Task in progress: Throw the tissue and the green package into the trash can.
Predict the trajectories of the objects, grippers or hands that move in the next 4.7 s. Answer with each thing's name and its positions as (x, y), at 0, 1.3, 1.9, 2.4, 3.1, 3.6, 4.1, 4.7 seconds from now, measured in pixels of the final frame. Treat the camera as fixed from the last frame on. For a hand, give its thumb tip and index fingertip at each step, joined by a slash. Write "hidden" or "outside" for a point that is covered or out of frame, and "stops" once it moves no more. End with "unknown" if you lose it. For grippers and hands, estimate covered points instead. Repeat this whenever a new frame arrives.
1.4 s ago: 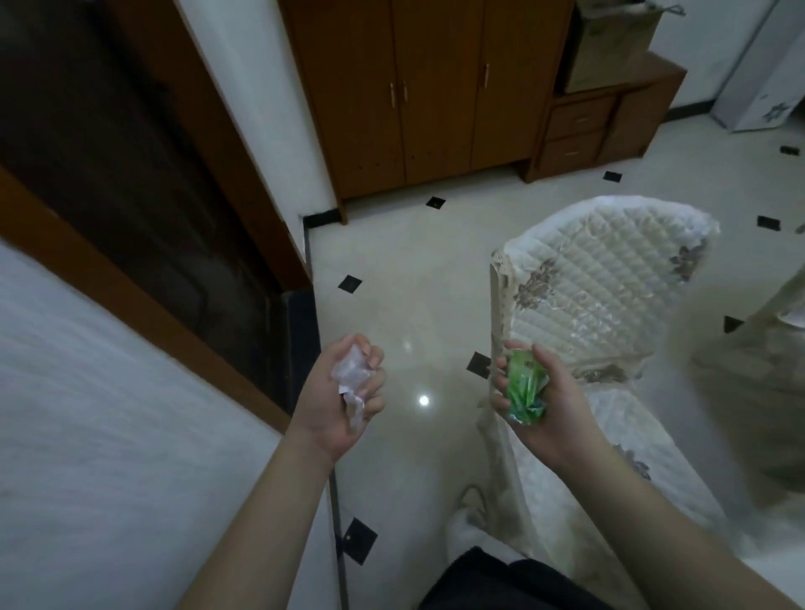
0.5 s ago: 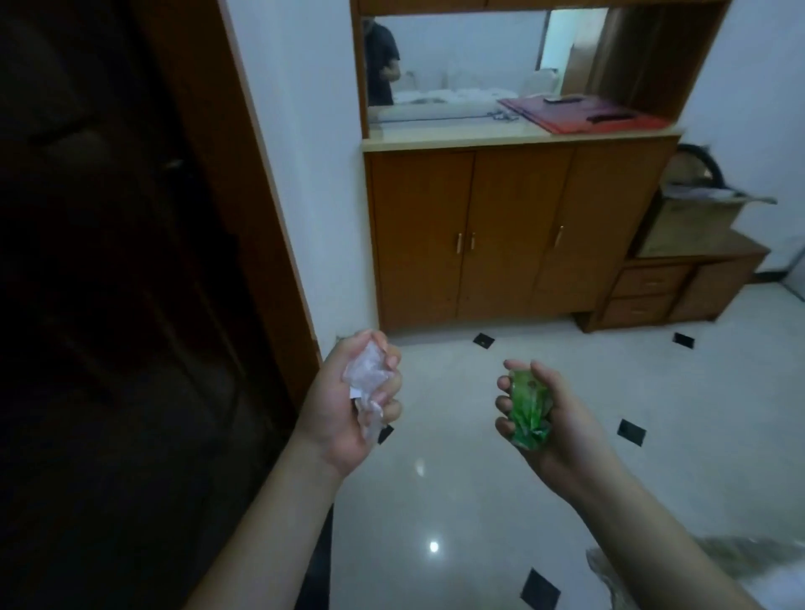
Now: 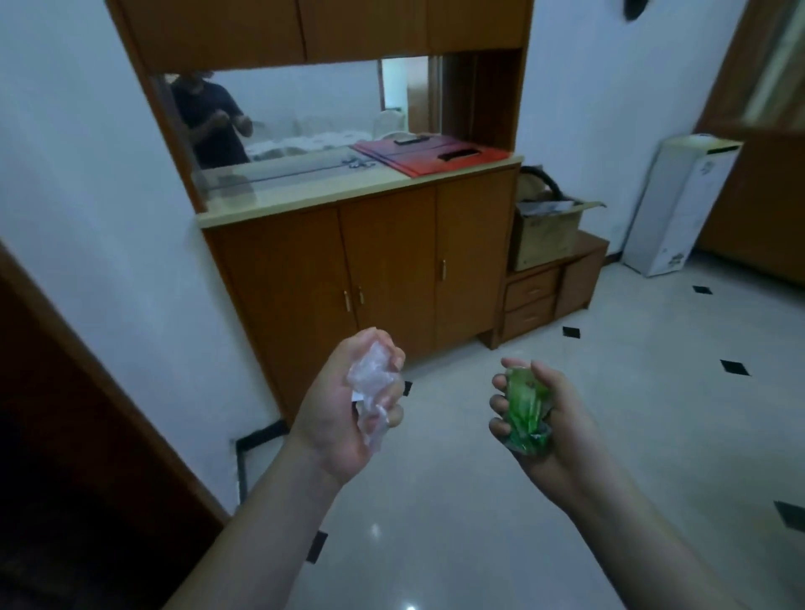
crumpled white tissue: (371, 387) (607, 240) (733, 227) (731, 199) outside outside outside outside
green plastic package: (528, 410) (689, 277) (801, 254) outside outside outside outside outside
left hand: (380, 333)/(396, 352) (622, 224)/(627, 232) (756, 212)/(755, 224) (750, 187)/(749, 199) outside outside outside outside
right hand: (518, 365)/(496, 364) (702, 258)/(687, 256) outside/(795, 236) outside outside outside outside outside

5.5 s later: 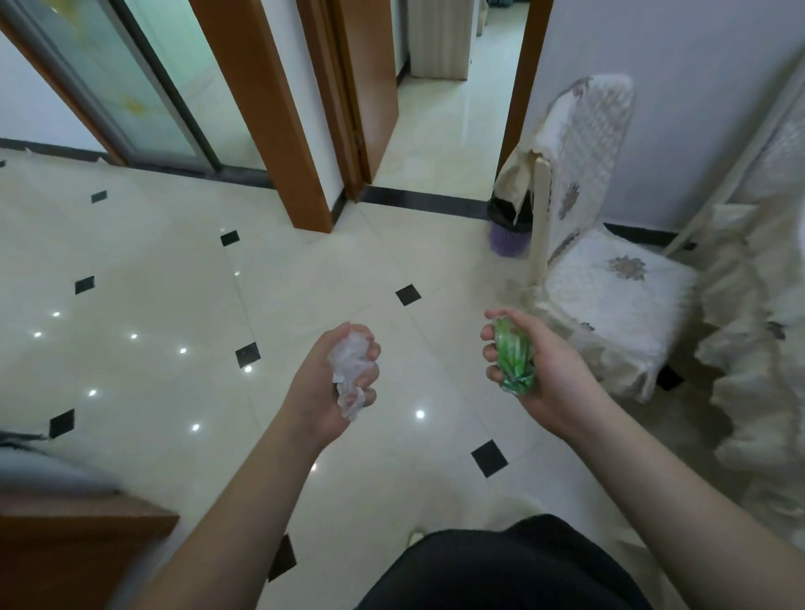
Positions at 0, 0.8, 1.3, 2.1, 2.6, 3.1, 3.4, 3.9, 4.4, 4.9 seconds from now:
crumpled white tissue: (350, 370) (391, 194) (415, 140) (442, 80) (476, 66) (525, 88) (531, 96) (520, 161) (515, 217) (503, 227)
green plastic package: (513, 355) (491, 140) (438, 79) (490, 31) (510, 21) (561, 40) (580, 58) (553, 132) (536, 194) hidden
left hand: (363, 331)/(373, 341) (409, 101)/(418, 123) unknown
right hand: (499, 316)/(483, 318) (481, 119)/(473, 121) (431, 62)/(426, 66) (492, 18)/(484, 19) (514, 5)/(508, 16) (573, 33)/(568, 29) (593, 51)/(589, 50) (564, 129)/(562, 128) (538, 189)/(538, 193) (522, 194)/(529, 200)

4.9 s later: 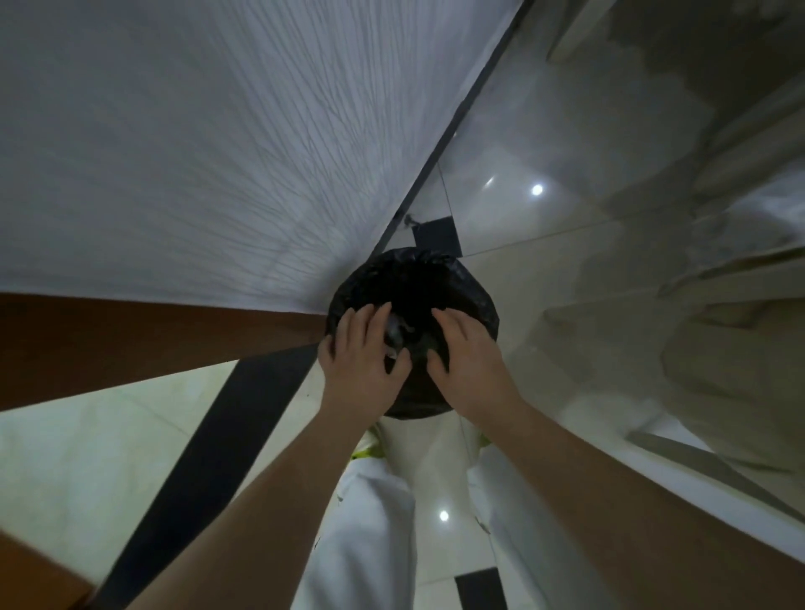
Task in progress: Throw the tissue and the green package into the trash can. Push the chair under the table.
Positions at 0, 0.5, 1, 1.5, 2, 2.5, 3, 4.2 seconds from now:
left hand: (401, 350)/(384, 310) (379, 440)/(348, 345) unknown
right hand: (431, 348)/(440, 316) (469, 419)/(481, 347) unknown

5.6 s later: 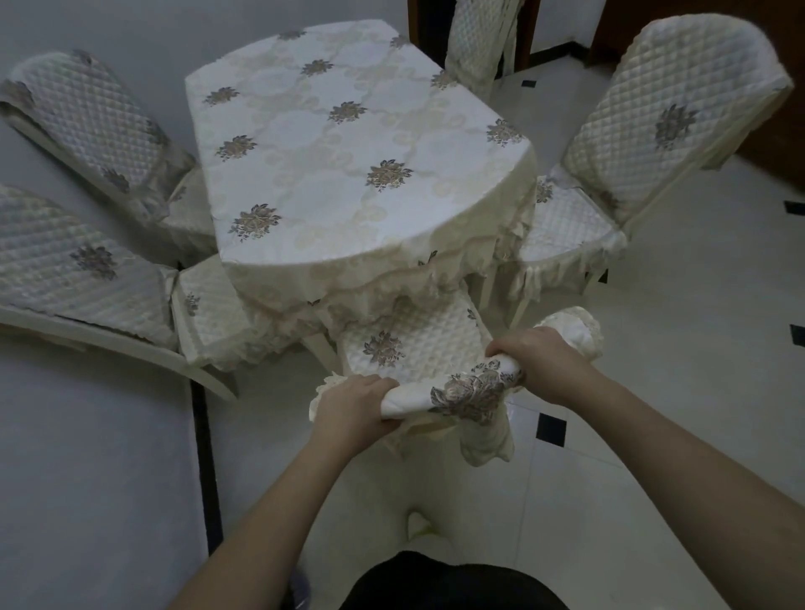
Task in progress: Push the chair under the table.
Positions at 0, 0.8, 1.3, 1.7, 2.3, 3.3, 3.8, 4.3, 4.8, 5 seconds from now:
dining chair with quilted cream cover: (434, 375) (442, 349) (440, 348) (440, 347) (438, 348) (433, 348) (448, 344) (448, 352) (420, 350) (420, 350)
left hand: (401, 416)/(394, 398) (421, 370)/(408, 357) (421, 369)/(412, 358) (430, 369)/(415, 359) (427, 373)/(414, 351) (438, 369)/(420, 345) (470, 397)/(429, 341) (485, 361)/(461, 354) outside outside
right hand: (517, 377)/(488, 357) (512, 341)/(503, 310) (519, 327)/(514, 304) (520, 325)/(519, 301) (524, 329)/(511, 297) (528, 332)/(517, 305) (546, 343)/(547, 286) (662, 393)/(666, 336) outside outside

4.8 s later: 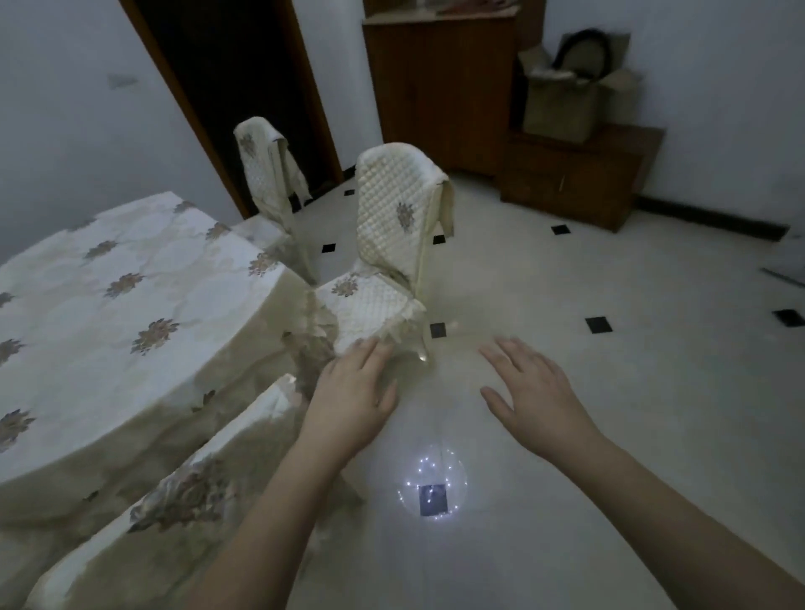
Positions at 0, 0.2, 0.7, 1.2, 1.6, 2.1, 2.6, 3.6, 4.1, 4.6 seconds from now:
left hand: (394, 381)/(389, 348) (476, 338)/(468, 312) (494, 181)/(484, 155) (481, 119)/(473, 98) (523, 83)/(512, 72) (474, 103)/(462, 103) (440, 114)/(429, 114) (400, 144)/(386, 153) (398, 142)/(383, 156) (419, 158)/(404, 169)
right hand: (486, 388)/(485, 356) (552, 347)/(548, 317) (544, 182)/(544, 171) (538, 110)/(545, 103) (561, 94)/(564, 85) (506, 92)/(502, 91) (464, 93)/(460, 95) (394, 127)/(381, 133) (387, 131)/(370, 145) (398, 154)/(388, 163)

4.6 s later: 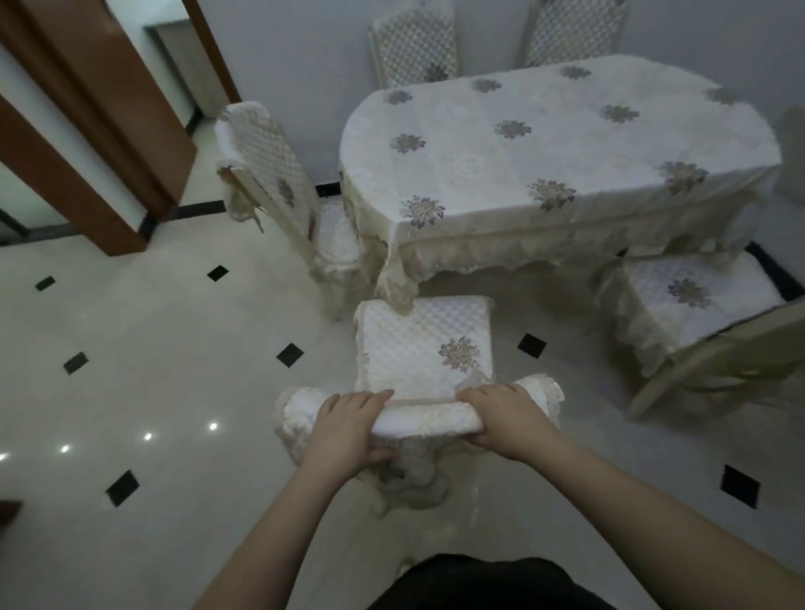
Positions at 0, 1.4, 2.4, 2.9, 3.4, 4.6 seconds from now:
dining chair with quilted cream cover: (424, 396) (498, 418) (522, 369) (523, 371) (520, 357) (498, 323)
left hand: (399, 456)/(389, 397) (454, 476)/(468, 454) (517, 403)/(518, 384) (543, 396)/(533, 389) (525, 371)/(517, 358) (476, 292)/(474, 282)
right hand: (456, 432)/(455, 399) (610, 443)/(596, 432) (651, 369)/(640, 358) (667, 373)/(651, 359) (650, 353)/(629, 335) (578, 282)/(564, 268)

